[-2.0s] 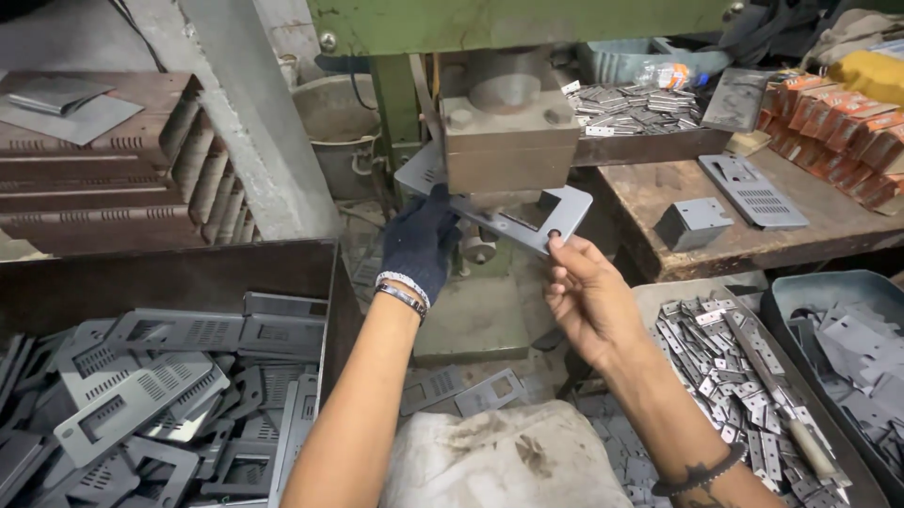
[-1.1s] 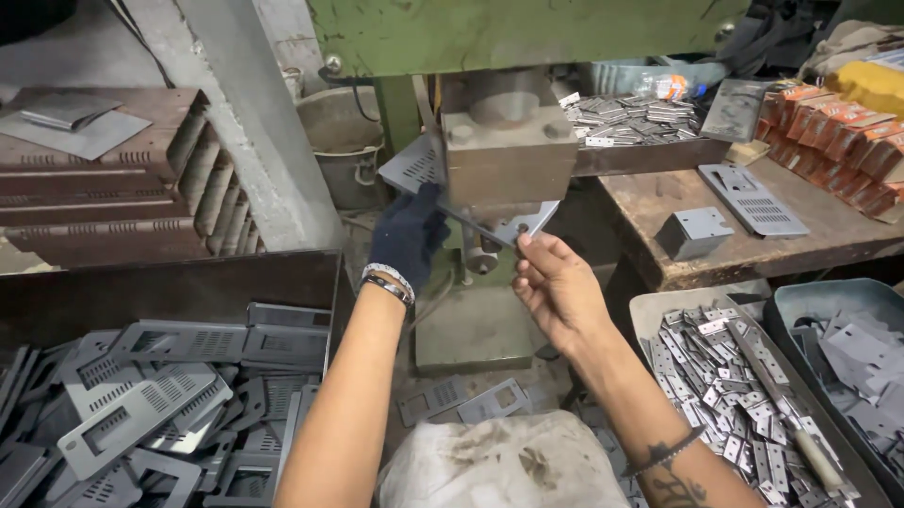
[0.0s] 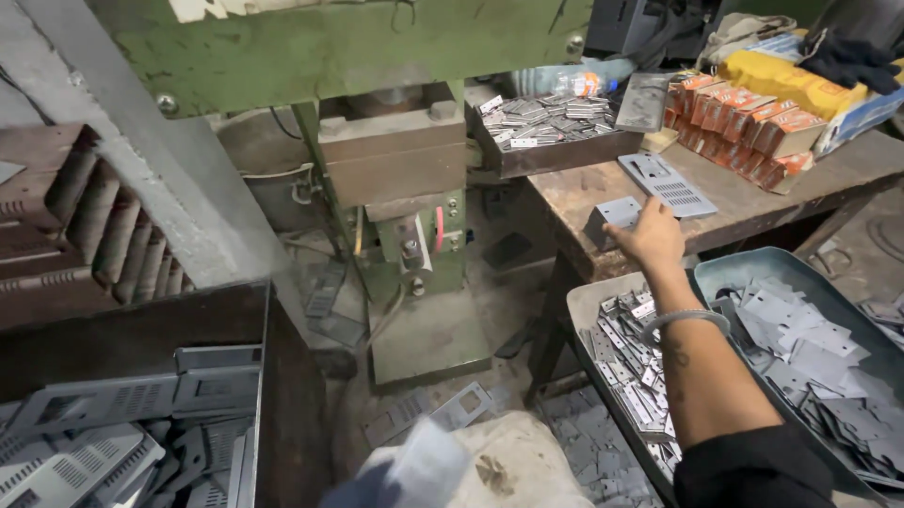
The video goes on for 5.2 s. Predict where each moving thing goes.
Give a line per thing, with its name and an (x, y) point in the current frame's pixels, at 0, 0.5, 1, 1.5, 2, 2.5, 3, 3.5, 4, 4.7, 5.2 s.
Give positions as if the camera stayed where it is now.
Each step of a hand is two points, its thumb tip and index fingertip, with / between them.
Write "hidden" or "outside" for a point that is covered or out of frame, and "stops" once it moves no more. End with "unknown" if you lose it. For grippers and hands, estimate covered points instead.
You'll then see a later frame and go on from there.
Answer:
gray slotted metal panel: (421, 473) (430, 439) (443, 396) (459, 339) (457, 348) stops
small square metal plate: (621, 213) (630, 200) (506, 276) (460, 384) (452, 390) (434, 393) stops
right hand: (605, 229)/(650, 206) (617, 212)/(654, 196) (527, 297)/(551, 269) (487, 412)/(484, 352) (494, 344)/(487, 337) (477, 361)/(487, 340) (474, 364)/(482, 339) (475, 366)/(481, 338) (474, 368)/(482, 338) (481, 360)/(490, 335) (483, 364)/(491, 339)

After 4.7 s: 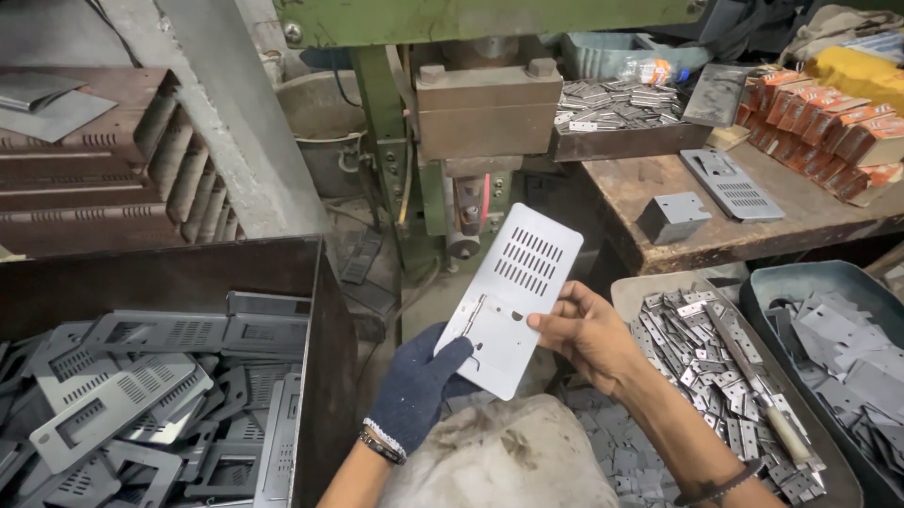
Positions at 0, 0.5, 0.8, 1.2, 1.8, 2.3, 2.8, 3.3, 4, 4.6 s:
gray slotted metal panel: (510, 298) (510, 301) (510, 302) (508, 303) (519, 260) (487, 203) (488, 206) (484, 188) (485, 199) (483, 196)
small square metal plate: (496, 332) (496, 335) (497, 336) (496, 337) (512, 294) (493, 221) (496, 221) (490, 207) stops
left hand: (463, 343)/(475, 331) (465, 344)/(477, 337) (466, 349)/(478, 339) (464, 351)/(476, 340) (482, 307)/(495, 296) (465, 237)/(474, 232) (464, 236)/(474, 223) (472, 240)/(461, 214) (471, 236)/(462, 210) (468, 228)/(451, 199)
right hand: (534, 318)/(544, 296) (536, 322)/(545, 301) (535, 322)/(544, 300) (534, 320)/(543, 298) (549, 268)/(550, 247) (520, 192)/(520, 178) (518, 193)/(510, 177) (512, 179)/(505, 162) (518, 169)/(507, 154) (517, 156)/(512, 153)

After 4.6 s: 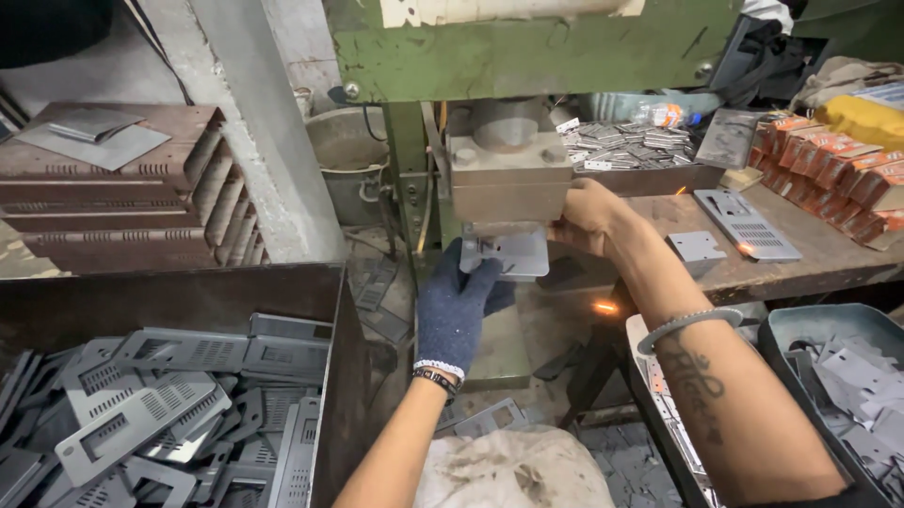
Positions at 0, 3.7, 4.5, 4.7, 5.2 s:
gray slotted metal panel: hidden (392, 306) (468, 323) (467, 319) (470, 311)
left hand: (492, 267)/(476, 239) (399, 342)/(385, 302) (481, 374)/(479, 343) (478, 372)/(477, 341) (478, 367)/(478, 335)
right hand: (538, 200)/(534, 197) (726, 385)/(729, 356) (530, 368)/(531, 337) (522, 369)/(527, 340) (518, 368)/(521, 342)

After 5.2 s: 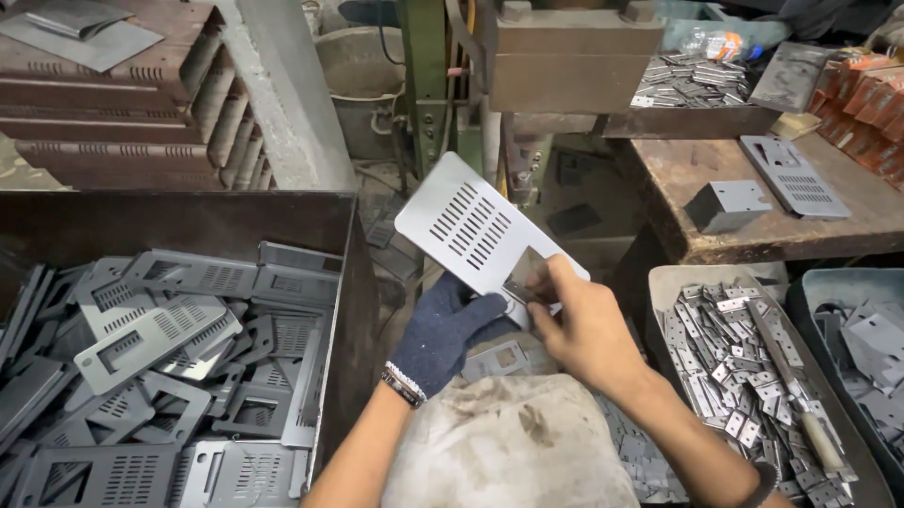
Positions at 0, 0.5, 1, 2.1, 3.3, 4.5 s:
gray slotted metal panel: (489, 244) (469, 231) (470, 232) (471, 217) (482, 159) (501, 155)
small metal hinge: (518, 295) (511, 267) (519, 256) (523, 240) (533, 173) (548, 169)
left hand: (494, 302)/(495, 270) (479, 277)/(473, 247) (454, 267)/(462, 244) (455, 256)/(464, 240) (470, 174)/(479, 178) (473, 174)/(475, 169)
right hand: (536, 306)/(542, 280) (554, 288)/(576, 262) (565, 289)/(561, 284) (580, 261)/(572, 267) (581, 174)/(576, 177) (608, 176)/(605, 178)

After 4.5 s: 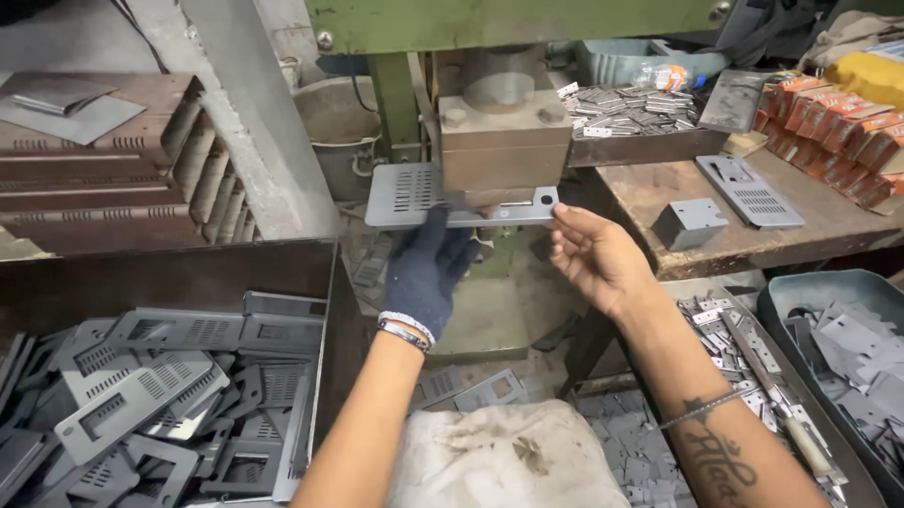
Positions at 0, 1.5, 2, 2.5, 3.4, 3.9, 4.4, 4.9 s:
gray slotted metal panel: (462, 198) (421, 340) (452, 369) (487, 401) (537, 309) (526, 318) stops
small metal hinge: (506, 207) hidden hidden (467, 428) (509, 337) (498, 345) stops
small square metal plate: (698, 213) (698, 213) (705, 214) (633, 219) (540, 346) (526, 352) stops
left hand: (437, 217)/(440, 212) (392, 340)/(405, 333) unknown
right hand: (561, 210)/(559, 211) (699, 233)/(736, 223) (688, 231)/(741, 218) (636, 248)/(672, 215) (562, 325)/(560, 310) (546, 333)/(549, 320) stops

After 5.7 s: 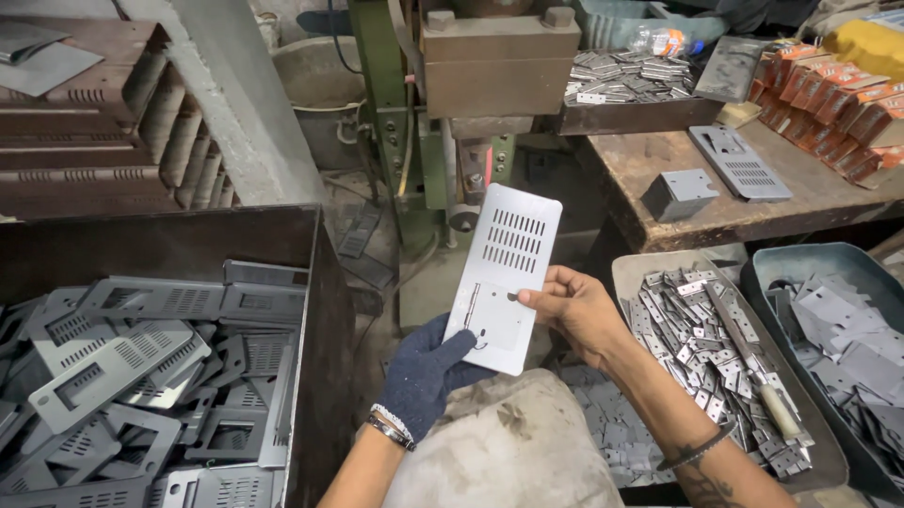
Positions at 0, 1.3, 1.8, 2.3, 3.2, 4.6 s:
gray slotted metal panel: (503, 278) (486, 179) (487, 185) (489, 171) (502, 190) (484, 172)
small metal hinge: (472, 308) (457, 186) (458, 193) (461, 187) (474, 214) (459, 183)
small square metal plate: (499, 316) (491, 192) (493, 198) (495, 192) (505, 221) (491, 187)
left hand: (467, 334)/(475, 317) (462, 209)/(471, 201) (462, 209)/(473, 208) (464, 211)/(474, 203) (480, 246)/(482, 226) (467, 224)/(467, 186)
right hand: (522, 295)/(525, 285) (513, 162)/(522, 157) (515, 162)/(519, 160) (516, 164)/(523, 161) (532, 185)/(524, 176) (518, 166)/(511, 161)

